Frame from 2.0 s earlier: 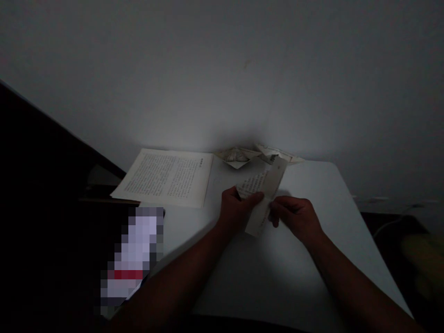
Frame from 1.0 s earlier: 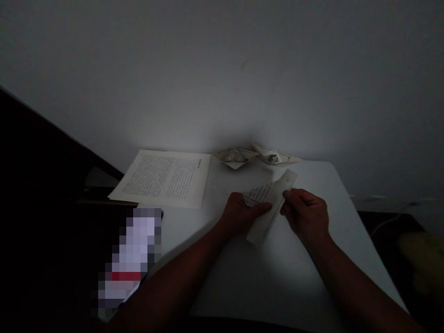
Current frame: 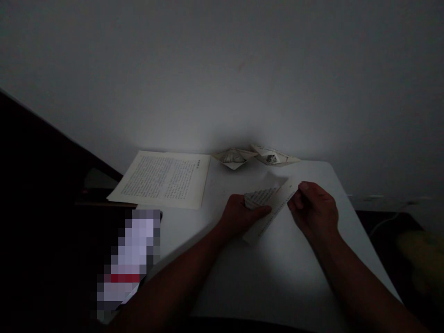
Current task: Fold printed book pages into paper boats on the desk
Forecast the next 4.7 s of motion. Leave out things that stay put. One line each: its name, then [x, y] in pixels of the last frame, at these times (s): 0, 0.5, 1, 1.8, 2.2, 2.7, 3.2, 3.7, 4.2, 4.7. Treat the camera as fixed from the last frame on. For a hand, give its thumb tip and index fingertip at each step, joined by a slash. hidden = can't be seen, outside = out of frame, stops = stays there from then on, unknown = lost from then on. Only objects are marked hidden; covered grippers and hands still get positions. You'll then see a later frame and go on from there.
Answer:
partly folded printed book page: [269, 203] [270, 190] [248, 194] [237, 184] [237, 182] [257, 167] [243, 182] [247, 186] [242, 185] [256, 186]
left hand: [272, 209]/[265, 212] [259, 198]/[254, 188] [279, 218]/[280, 200] [266, 202]/[267, 202] [266, 201]/[263, 204] [271, 210]/[264, 215] [262, 206]/[263, 218] [264, 208]/[264, 219] [260, 206]/[261, 218] [263, 214]/[270, 215]
right hand: [300, 185]/[299, 188] [304, 191]/[307, 194] [293, 204]/[293, 200] [271, 201]/[274, 200] [271, 200]/[275, 192] [281, 198]/[279, 197] [267, 206]/[269, 211] [265, 207]/[267, 216] [270, 205]/[260, 199] [283, 196]/[276, 188]

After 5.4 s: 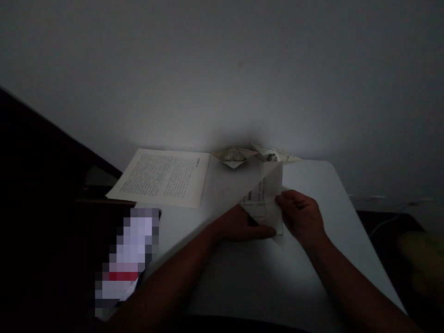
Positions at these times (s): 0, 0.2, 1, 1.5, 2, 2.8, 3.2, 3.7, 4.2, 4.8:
partly folded printed book page: [267, 201] [263, 205] [250, 234] [249, 239] [255, 237] [255, 243] [257, 242] [254, 221] [254, 206] [245, 216]
left hand: [271, 231]/[274, 219] [252, 192]/[255, 189] [262, 211]/[260, 207] [261, 216]/[264, 213] [262, 209]/[263, 202] [263, 212]/[261, 217] [263, 211]/[260, 217] [259, 198]/[259, 191] [247, 220]/[244, 214] [238, 251]/[239, 228]
right hand: [277, 199]/[276, 201] [273, 201]/[273, 204] [270, 206]/[268, 203] [270, 207]/[270, 208] [268, 202]/[268, 196] [263, 207]/[266, 207] [266, 205]/[268, 210] [273, 194]/[275, 201] [271, 192]/[273, 191] [252, 241]/[249, 217]

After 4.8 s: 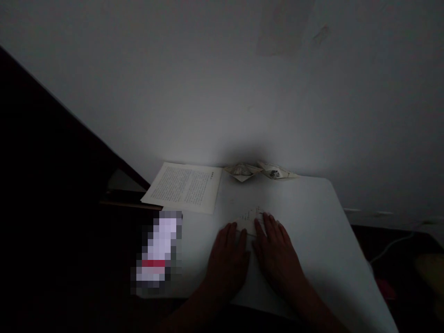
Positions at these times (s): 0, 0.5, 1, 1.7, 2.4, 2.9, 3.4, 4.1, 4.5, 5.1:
left hand: [244, 250]/[246, 232] [251, 256]/[254, 233] [250, 256]/[251, 233] [254, 254]/[251, 223] [252, 233]/[255, 212] [253, 234]/[253, 213] [235, 236]/[230, 218] [238, 233]/[233, 222] stops
right hand: [256, 243]/[254, 223] [264, 257]/[268, 232] [254, 253]/[254, 234] [257, 243]/[254, 232] [252, 226]/[249, 217] [254, 221]/[250, 217] [269, 240]/[273, 228] [262, 237]/[265, 229] [262, 236]/[266, 228] [261, 235]/[267, 226]

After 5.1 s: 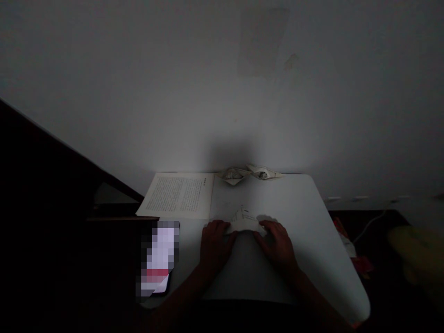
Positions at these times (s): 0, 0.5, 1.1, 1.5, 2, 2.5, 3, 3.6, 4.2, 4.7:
partly folded printed book page: [243, 221] [243, 222] [243, 221] [243, 220] [243, 220] [242, 219] [242, 216] [247, 217] [259, 221] [258, 224]
left hand: [234, 232]/[230, 226] [234, 232]/[230, 226] [233, 232]/[229, 227] [233, 231]/[229, 227] [233, 231]/[229, 227] [237, 235]/[228, 223] [239, 225]/[223, 208] [243, 230]/[239, 208] [236, 224]/[235, 206] [240, 211]/[244, 219]
right hand: [255, 234]/[260, 224] [254, 234]/[260, 223] [251, 231]/[258, 220] [250, 231]/[258, 219] [250, 231]/[255, 217] [251, 227]/[255, 220] [251, 225]/[254, 221] [257, 222]/[256, 219] [263, 226]/[257, 226] [261, 226]/[263, 219]

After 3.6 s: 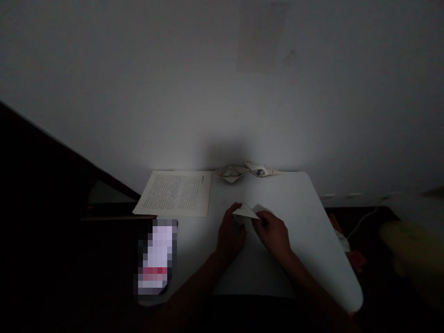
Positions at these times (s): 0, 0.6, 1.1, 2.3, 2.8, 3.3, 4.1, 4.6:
partly folded printed book page: [245, 214] [257, 218] [256, 221] [255, 248] [256, 248] [238, 223] [235, 217] [233, 224]
left hand: [241, 227]/[237, 205] [235, 221]/[234, 203] [238, 208]/[242, 216] [239, 224]/[240, 222] [238, 224]/[243, 223] [224, 212]/[225, 212] [220, 211]/[220, 211] [232, 223]/[231, 216]
right hand: [255, 218]/[253, 216] [261, 223]/[255, 223] [259, 223]/[260, 216] [264, 274]/[273, 275] [265, 288]/[242, 268] [262, 238]/[247, 223] [249, 225]/[250, 212] [248, 226]/[248, 219]

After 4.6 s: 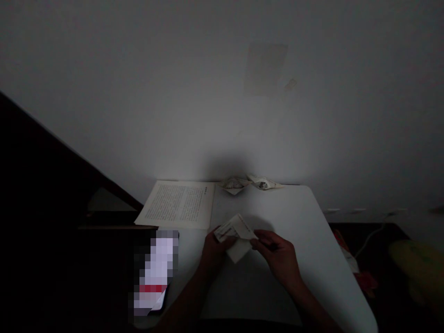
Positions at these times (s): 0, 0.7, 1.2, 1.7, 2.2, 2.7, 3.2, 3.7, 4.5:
partly folded printed book page: [237, 238] [238, 226] [242, 210] [243, 209] [243, 208] [243, 209] [246, 213] [250, 225] [253, 221]
left hand: [235, 237]/[234, 230] [243, 227]/[239, 223] [246, 212]/[242, 211] [248, 211]/[242, 211] [247, 211]/[242, 209] [248, 210]/[243, 209] [241, 207]/[245, 208] [251, 219]/[250, 217] [248, 210]/[246, 216]
right hand: [252, 241]/[252, 234] [253, 227]/[251, 227] [256, 212]/[254, 212] [255, 210]/[254, 211] [255, 209]/[253, 216] [256, 211]/[254, 216] [259, 212]/[262, 219] [258, 221]/[267, 226] [262, 211]/[266, 218]

